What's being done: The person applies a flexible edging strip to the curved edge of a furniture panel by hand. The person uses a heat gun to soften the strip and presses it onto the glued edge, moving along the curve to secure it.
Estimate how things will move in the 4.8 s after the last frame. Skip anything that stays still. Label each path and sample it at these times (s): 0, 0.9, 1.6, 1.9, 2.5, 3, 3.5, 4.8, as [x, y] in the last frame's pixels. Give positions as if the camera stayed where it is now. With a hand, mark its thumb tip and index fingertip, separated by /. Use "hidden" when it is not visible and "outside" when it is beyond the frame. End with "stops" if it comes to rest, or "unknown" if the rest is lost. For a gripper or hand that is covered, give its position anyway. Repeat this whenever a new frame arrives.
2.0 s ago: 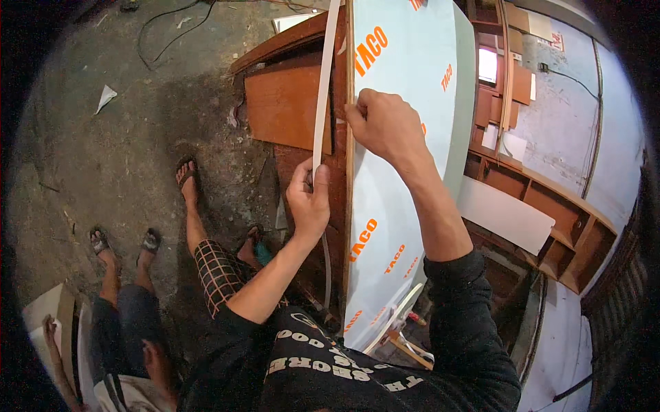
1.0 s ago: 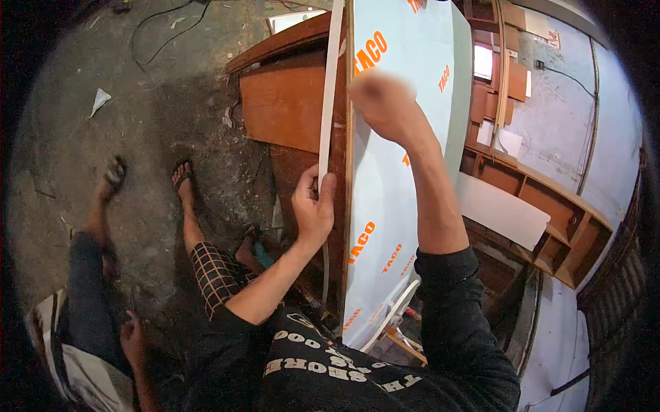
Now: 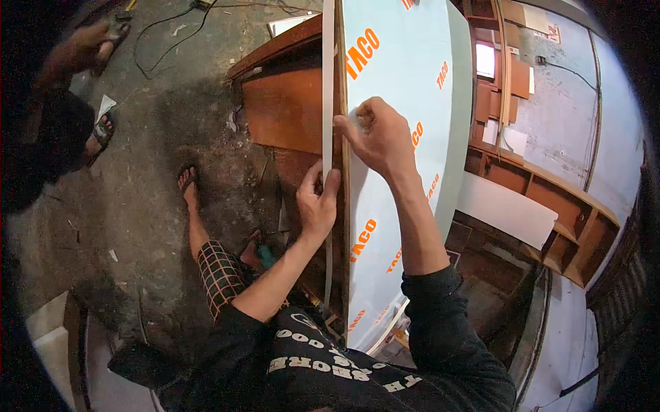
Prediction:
cream flexible edging strip: [328, 160] [336, 161] [336, 170] [335, 173] [334, 180] [334, 157] [330, 149] [333, 133]
left hand: [338, 171]/[330, 160] [345, 174]/[338, 162] [349, 177]/[340, 170] [349, 178]/[339, 170] [349, 187]/[336, 179] [336, 111]/[325, 101] [331, 105]/[320, 102] outside
right hand: [349, 119]/[365, 118] [380, 144]/[383, 154] [385, 139]/[385, 150] [384, 139]/[383, 148] [376, 126]/[373, 128] [380, 127]/[376, 130] [376, 129]/[375, 132] [383, 131]/[380, 137]

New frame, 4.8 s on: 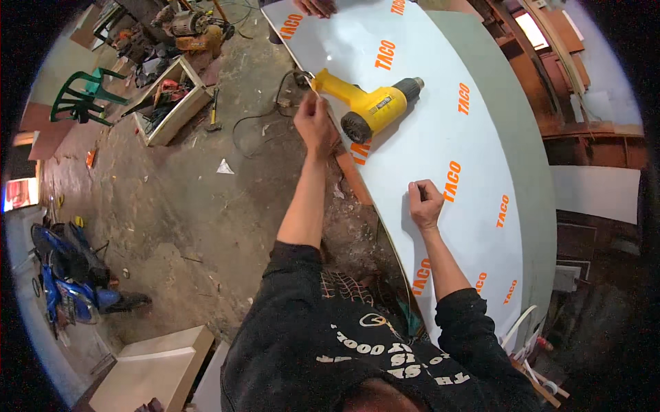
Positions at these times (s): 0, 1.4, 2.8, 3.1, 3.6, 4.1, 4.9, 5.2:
cream flexible edging strip: [371, 201] [402, 297] [421, 323] [424, 328] [427, 334] [430, 345] [430, 365] [430, 377]
left hand: [320, 96]/[321, 96] [387, 252]/[387, 243] [405, 259]/[401, 251] [409, 272]/[403, 263] [420, 297]/[411, 286] [422, 308]/[414, 298] [424, 328]/[421, 320] [424, 342]/[421, 340]
right hand: [411, 184]/[412, 189] [441, 352]/[438, 353] [426, 350]/[425, 351] [427, 357]/[427, 356] [429, 365]/[429, 365] [430, 376]/[429, 375] [430, 388]/[431, 382] [435, 394]/[438, 389]

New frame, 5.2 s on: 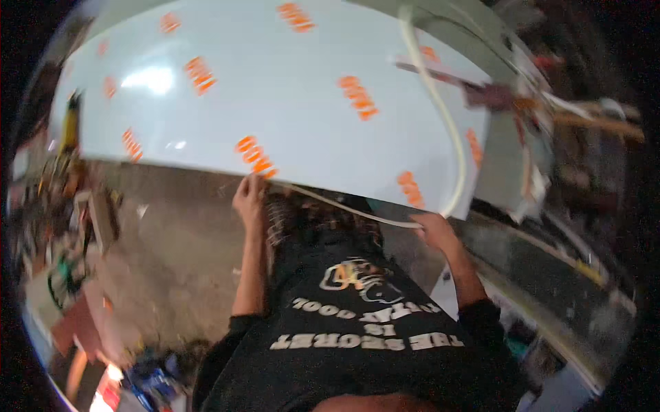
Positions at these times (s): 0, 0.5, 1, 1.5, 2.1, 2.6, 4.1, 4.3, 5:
cream flexible edging strip: [351, 209] [410, 220] [406, 206] [416, 207] [425, 210] [425, 210] [459, 85] stops
narrow flat wooden stick: [435, 75] [435, 75] [435, 75] [435, 75] [435, 75] [435, 75] [435, 75] [435, 75] [358, 37]
left hand: [254, 176]/[257, 177] [258, 172]/[262, 170] [278, 175]/[276, 172] [309, 183]/[299, 174] [385, 195]/[379, 192] [385, 196]/[377, 190] [409, 208]/[402, 195] [405, 246]/[399, 233] [314, 295]/[314, 300]
right hand: [418, 227]/[413, 216] [450, 232]/[449, 225] [449, 222]/[451, 219] [449, 219]/[451, 219] [449, 219]/[448, 217] [453, 217]/[451, 216] [478, 201]/[485, 182] [460, 153]/[464, 134] [372, 44]/[363, 27]

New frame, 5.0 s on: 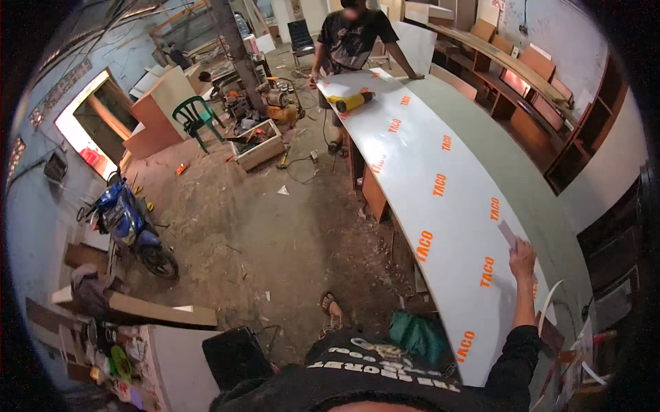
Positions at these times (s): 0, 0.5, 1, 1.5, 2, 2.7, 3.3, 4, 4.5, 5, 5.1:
yellow heat gun: [351, 102] [351, 102] [351, 102] [367, 110] [367, 97] [296, 95] [304, 101] [316, 131] [340, 171] [352, 215] [344, 214]
narrow flat wooden stick: [511, 240] [298, 186] [242, 272] [219, 209] [207, 167] [231, 140] [241, 122] [243, 143] [237, 170] [222, 216] [223, 219]
left hand: [300, 360]/[294, 363] [305, 214]/[308, 199] [262, 255]/[259, 259] [252, 213]/[254, 221] [212, 168]/[210, 174] [231, 147]/[227, 150] [240, 129]/[236, 133] [241, 153]/[237, 156] [235, 180]/[230, 183] [238, 225]/[233, 229] [239, 227]/[235, 231]
right hand: [514, 249]/[517, 237] [296, 198]/[300, 192] [324, 106]/[325, 111] [356, 101]/[352, 104] [347, 95]/[350, 96] [291, 104]/[296, 103] [298, 109]/[303, 108] [310, 142]/[319, 140] [332, 184]/[342, 183] [347, 235]/[357, 231] [346, 236]/[355, 229]

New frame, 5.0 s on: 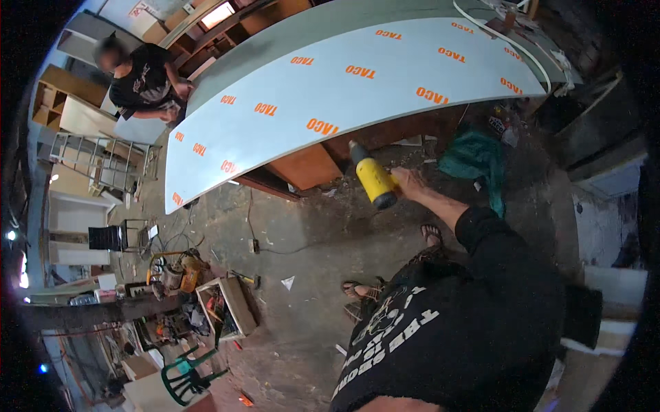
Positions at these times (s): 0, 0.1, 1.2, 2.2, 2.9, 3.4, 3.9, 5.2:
yellow heat gun: [374, 178] [374, 186] [441, 159] [541, 138] [554, 132] [554, 131] [555, 131] [540, 134]
narrow flat wooden stick: [341, 350] [347, 349] [360, 263] [424, 222] [429, 208] [431, 196] [429, 198] [431, 205]
left hand: [352, 331]/[356, 337] [356, 329]/[360, 335] [369, 271]/[369, 279] [419, 241]/[417, 250] [420, 224]/[416, 232] stops
right hand: [398, 186]/[395, 173] [401, 187]/[394, 175] [463, 163]/[460, 151] [531, 147]/[529, 149] [546, 136]/[544, 139] [546, 134]/[544, 140] [547, 135]/[546, 140] [532, 140]/[530, 145]

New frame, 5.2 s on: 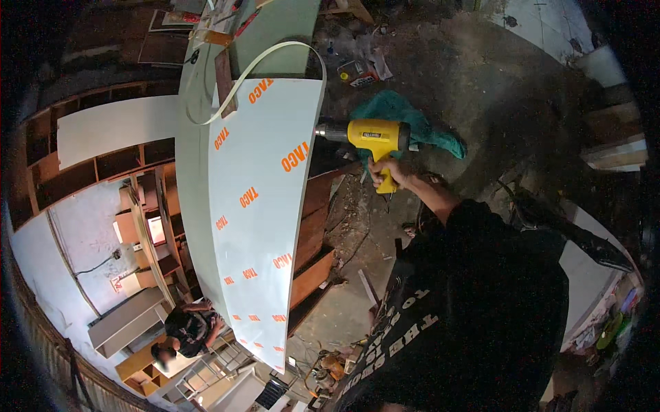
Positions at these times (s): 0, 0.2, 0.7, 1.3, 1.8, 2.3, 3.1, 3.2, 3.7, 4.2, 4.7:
cream flexible edging strip: [324, 74] [324, 74] [324, 74] [324, 74] [324, 74] [325, 48] [351, 125] [349, 131] [336, 127] [334, 122] [333, 111]
yellow heat gun: [372, 138] [380, 111] [373, 124] [254, 209] [246, 208] stops
narrow flat wooden stick: [369, 289] [365, 291] [363, 289] [295, 281] [264, 267] [256, 198] hidden hidden hidden hidden hidden
left hand: [377, 299]/[380, 301] [376, 299]/[379, 301] [372, 296]/[376, 297] [306, 279]/[308, 277] [274, 270]/[273, 272] [295, 143]/[279, 133] [307, 137]/[311, 144] [317, 136]/[323, 145] [335, 140]/[344, 155] [331, 152]/[347, 161] [336, 153]/[341, 171]
right hand: [371, 165]/[377, 169] [374, 138]/[376, 141] [374, 155]/[377, 159] [275, 207]/[272, 194] [273, 215]/[252, 196] [317, 46]/[321, 54] [367, 144]/[361, 148] [364, 154]/[358, 157] [353, 129]/[350, 127] [334, 119]/[338, 127] [320, 97]/[320, 99]

